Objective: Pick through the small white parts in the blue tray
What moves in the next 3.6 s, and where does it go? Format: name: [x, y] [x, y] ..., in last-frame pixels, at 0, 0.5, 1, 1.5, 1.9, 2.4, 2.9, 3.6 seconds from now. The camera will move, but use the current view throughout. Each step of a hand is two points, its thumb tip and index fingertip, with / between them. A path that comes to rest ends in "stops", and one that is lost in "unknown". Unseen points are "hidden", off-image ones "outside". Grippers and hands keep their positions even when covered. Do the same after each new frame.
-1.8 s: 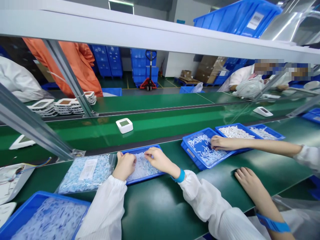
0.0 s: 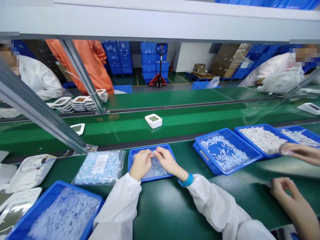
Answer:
white monitor casing with screen: [75, 129] [75, 129] [75, 129] [75, 129] [75, 129] [75, 129] [75, 129] [117, 126]
left hand: [149, 154]/[152, 158] [150, 154]/[152, 158] [148, 155]/[151, 159] [150, 154]/[154, 156] [149, 155]/[151, 158] [147, 158]/[151, 162] [148, 159]/[152, 162] [135, 126]/[126, 115]

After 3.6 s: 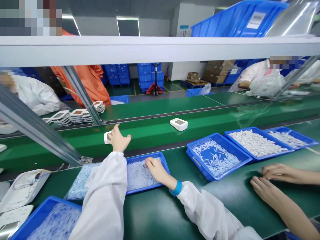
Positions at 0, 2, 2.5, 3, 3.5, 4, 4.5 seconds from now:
white monitor casing with screen: [109, 137] hidden hidden [58, 181] stops
right hand: [146, 160]/[146, 168] [142, 168]/[146, 176] [156, 152]/[156, 157] [184, 146]/[186, 145] [152, 169]/[150, 172] [150, 165]/[147, 166] [146, 160]/[145, 160]

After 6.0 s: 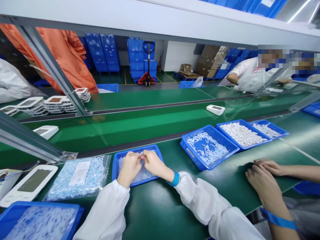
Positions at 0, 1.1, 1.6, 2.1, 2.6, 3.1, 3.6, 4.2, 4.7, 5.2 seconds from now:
left hand: [137, 157]/[140, 161] [135, 157]/[140, 160] [135, 159]/[140, 162] [136, 156]/[140, 153] [132, 167]/[135, 168] [130, 167]/[134, 169] [135, 159]/[138, 161] [138, 158]/[139, 160] [139, 159]/[140, 162] [138, 159]/[140, 165]
right hand: [145, 157]/[142, 160] [142, 155]/[143, 161] [143, 156]/[143, 162] [145, 152]/[145, 158] [200, 149]/[200, 147] [141, 170]/[139, 172] [139, 156]/[138, 156] [140, 155]/[142, 161] [143, 156]/[143, 161] [145, 160]/[143, 162]

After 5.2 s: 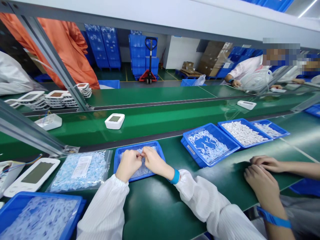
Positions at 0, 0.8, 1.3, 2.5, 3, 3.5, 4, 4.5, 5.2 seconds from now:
left hand: [140, 155]/[141, 160] [138, 152]/[140, 153] [136, 152]/[140, 154] [136, 155]/[138, 159] [135, 158]/[140, 161] [136, 157]/[141, 158] [134, 162]/[138, 163] [136, 164]/[141, 165] [131, 159]/[138, 158]
right hand: [147, 155]/[144, 158] [141, 149]/[144, 154] [140, 153]/[143, 160] [141, 156]/[143, 162] [143, 158]/[143, 163] [142, 155]/[142, 161] [207, 142]/[210, 141] [145, 159]/[144, 162] [144, 155]/[141, 155]

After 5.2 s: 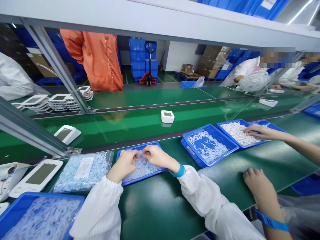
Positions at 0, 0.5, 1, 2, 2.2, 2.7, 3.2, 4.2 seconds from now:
left hand: [133, 160]/[139, 159] [134, 158]/[138, 159] [131, 159]/[134, 160] [139, 152]/[142, 154] [138, 151]/[142, 149] [140, 151]/[142, 152] [140, 150]/[142, 153] [140, 155]/[145, 154]
right hand: [145, 156]/[142, 156] [142, 156]/[137, 155] [141, 168]/[137, 170] [141, 149]/[143, 149] [141, 150]/[142, 148] [142, 148]/[145, 151] [143, 148]/[146, 151] [145, 151]/[145, 157]

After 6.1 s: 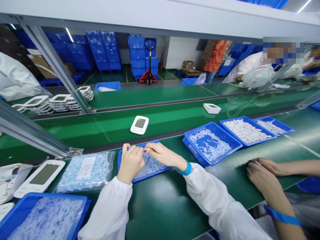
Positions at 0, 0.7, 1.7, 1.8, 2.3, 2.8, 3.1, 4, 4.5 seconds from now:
left hand: [139, 153]/[143, 155] [138, 155]/[143, 159] [139, 157]/[144, 159] [141, 156]/[145, 157] [134, 157]/[138, 157] [139, 160]/[142, 160] [139, 161]/[142, 159] [136, 149]/[139, 149] [142, 151]/[143, 152]
right hand: [146, 149]/[146, 154] [152, 156]/[146, 157] [150, 157]/[145, 159] [148, 155]/[146, 158] [209, 143]/[210, 140] [152, 155]/[153, 156] [151, 155]/[153, 157] [146, 146]/[144, 149] [143, 150]/[142, 150]

